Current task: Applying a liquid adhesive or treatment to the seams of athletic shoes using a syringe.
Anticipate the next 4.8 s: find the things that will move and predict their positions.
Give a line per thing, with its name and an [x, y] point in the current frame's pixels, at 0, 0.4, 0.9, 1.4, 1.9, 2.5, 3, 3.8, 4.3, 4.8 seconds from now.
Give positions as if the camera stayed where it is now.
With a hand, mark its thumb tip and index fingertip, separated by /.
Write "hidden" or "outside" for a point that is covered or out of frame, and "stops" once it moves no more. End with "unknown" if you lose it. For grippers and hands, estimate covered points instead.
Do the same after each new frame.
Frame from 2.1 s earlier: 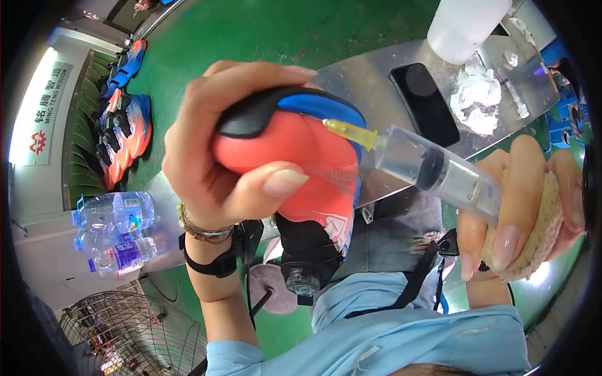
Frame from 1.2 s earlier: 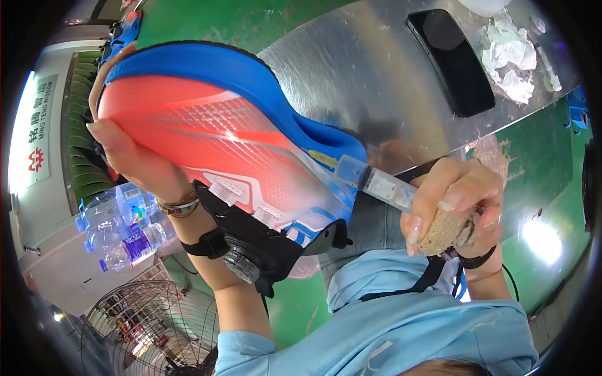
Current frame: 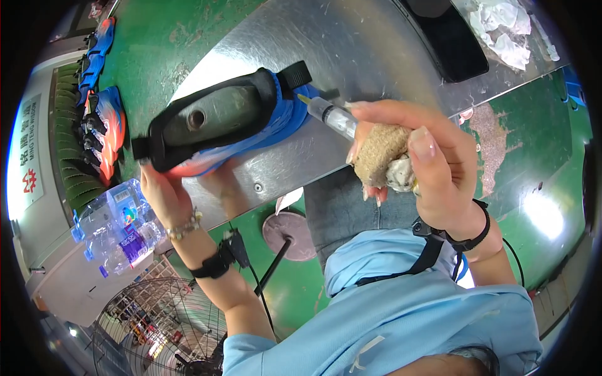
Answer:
syringe with yellow needle and padded plunger: [342, 122] [328, 135] [334, 172] [410, 236] [470, 217] [470, 204] [446, 219] [545, 62] [550, 77] [560, 95]
coral and blue athletic shoe: [226, 122] [248, 154] [268, 176] [273, 172] [299, 151] [296, 106] [279, 85] [106, 91] stops
left hand: [139, 161]/[154, 147] [220, 236]/[234, 224] [292, 253]/[290, 216] [332, 238]/[350, 166] [367, 172]/[377, 91] [347, 95]/[369, 49] [322, 66]/[361, 56] [162, 14]/[175, 15] outside [202, 177]/[198, 158]
right hand: [424, 132]/[355, 114] [406, 132]/[345, 103] [424, 170]/[356, 136] [489, 292]/[430, 201] [507, 333]/[536, 284] [484, 339]/[505, 308] [473, 337]/[450, 307] [576, 120]/[557, 84] [583, 140]/[558, 101] [576, 121]/[555, 80]

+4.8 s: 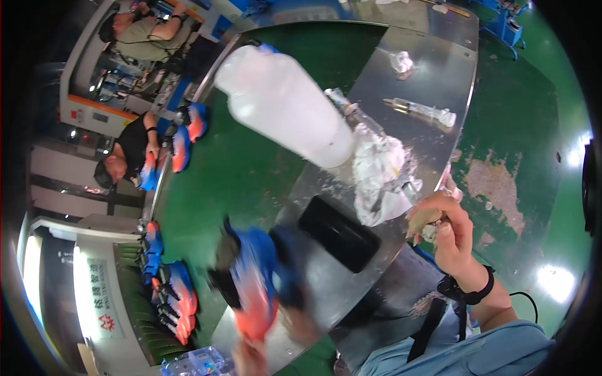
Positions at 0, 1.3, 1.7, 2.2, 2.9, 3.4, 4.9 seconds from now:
syringe with yellow needle and padded plunger: [423, 222] [321, 374] [313, 373] [297, 349] [319, 340] [309, 327] [335, 364]
coral and blue athletic shoe: [249, 280] outside outside [241, 350] [257, 326] [265, 311] [284, 351]
left hand: [257, 346]/[253, 335] outside/[230, 351] outside/[224, 343] [217, 363]/[187, 332] [180, 314]/[174, 298] [208, 307]/[204, 300] [326, 362]/[344, 318]
right hand: [451, 223]/[421, 205] outside outside [357, 375]/[323, 364] [354, 348]/[336, 341] [331, 333]/[315, 329] outside/[348, 373]

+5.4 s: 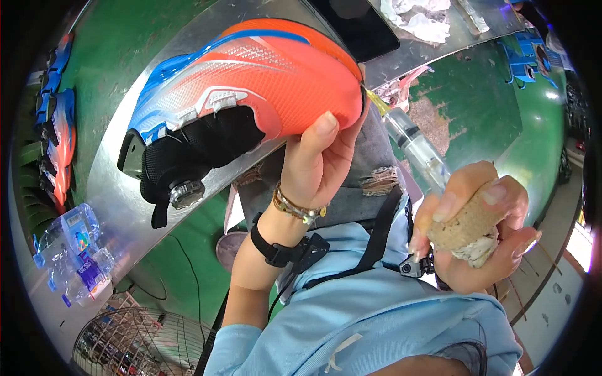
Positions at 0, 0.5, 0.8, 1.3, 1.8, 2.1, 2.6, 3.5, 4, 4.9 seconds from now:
syringe with yellow needle and padded plunger: [421, 152] [406, 127] [396, 138] [400, 136] [488, 61] [473, 39] [488, 43] [465, 27] [465, 277] [253, 135]
coral and blue athletic shoe: [243, 108] [231, 64] [224, 51] [234, 37] [65, 92] stops
coral and blue athletic shoe: hidden hidden hidden hidden hidden hidden outside [178, 243] hidden [52, 191]
left hand: [320, 113]/[332, 70] [290, 45]/[320, 38] [297, 32]/[329, 35] [305, 24]/[330, 26] [46, 168]/[51, 160] outside outside [178, 291]/[175, 274] [110, 233]/[32, 177] unknown
right hand: [542, 258]/[494, 213] [501, 299]/[461, 228] [471, 300]/[433, 232] [472, 265]/[418, 219] [530, 125]/[510, 83] [520, 76]/[498, 58] [536, 98]/[507, 67] [488, 58]/[475, 34] unknown

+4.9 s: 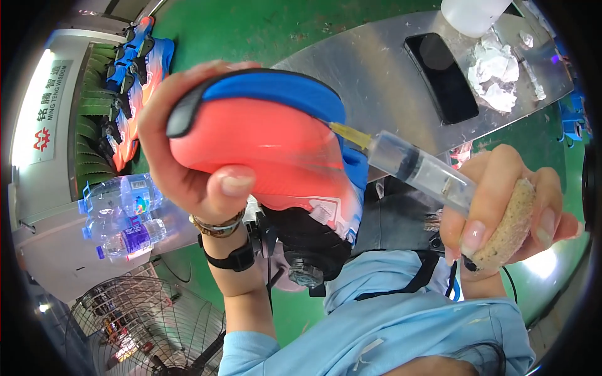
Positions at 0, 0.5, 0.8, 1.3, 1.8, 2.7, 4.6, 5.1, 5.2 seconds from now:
syringe with yellow needle and padded plunger: [428, 176] [398, 170] [386, 187] [392, 190] [375, 155] [367, 177] [443, 204] [539, 148] [535, 141]
coral and blue athletic shoe: [277, 160] [269, 146] [249, 164] [244, 168] [266, 146] [318, 189] [353, 104] [225, 55] [176, 60]
left hand: [247, 176]/[174, 69] [184, 135]/[167, 59] [149, 151]/[140, 136] [152, 116]/[179, 102] [183, 124]/[215, 134] [319, 265]/[323, 232] [385, 109]/[399, 106] [216, 64]/[237, 58] [176, 85]/[183, 85]
right hand: [573, 222]/[536, 228] [523, 188]/[469, 205] [494, 194]/[409, 213] [476, 202]/[411, 211] [439, 171]/[378, 180] [416, 192]/[378, 173] [453, 325]/[439, 277] [547, 199]/[536, 174] [543, 179]/[532, 155]

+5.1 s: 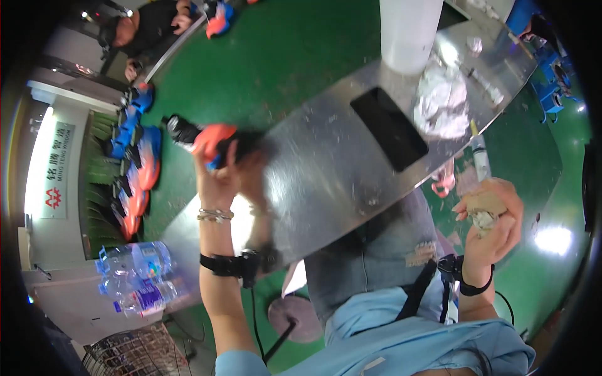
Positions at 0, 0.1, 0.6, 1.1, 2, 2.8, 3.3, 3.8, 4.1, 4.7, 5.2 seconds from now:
syringe with yellow needle and padded plunger: [482, 164] [478, 159] [456, 126] [473, 143] [466, 125] [473, 127] [466, 130] [460, 118] [462, 109] [455, 102] [457, 105]
coral and blue athletic shoe: [207, 141] [169, 142] [141, 156] stops
left hand: [201, 150]/[218, 142] [172, 165]/[178, 163] outside/[106, 356] unknown
right hand: [500, 211]/[484, 190] [493, 192]/[479, 173] [463, 123]/[456, 113] [487, 141]/[476, 131] [489, 118]/[470, 105] [499, 121]/[475, 107] [494, 121]/[467, 106] [480, 108]/[462, 100] [477, 109]/[468, 96] [453, 104]/[460, 92] [459, 106]/[463, 95]

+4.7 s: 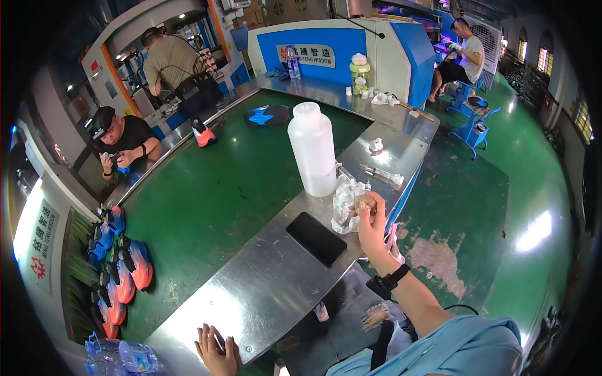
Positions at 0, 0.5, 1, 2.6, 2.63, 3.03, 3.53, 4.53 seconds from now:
syringe with yellow needle and padded plunger: [363, 203] [365, 204] [365, 206] [367, 206] [366, 205] [350, 198] [353, 198] [355, 201]
right hand: [362, 205]/[366, 193] [367, 205]/[369, 194] [366, 205]/[368, 195] [366, 207]/[369, 197] [365, 207]/[368, 197] [337, 223]/[349, 193] [337, 221]/[345, 194] [345, 216]/[351, 195]

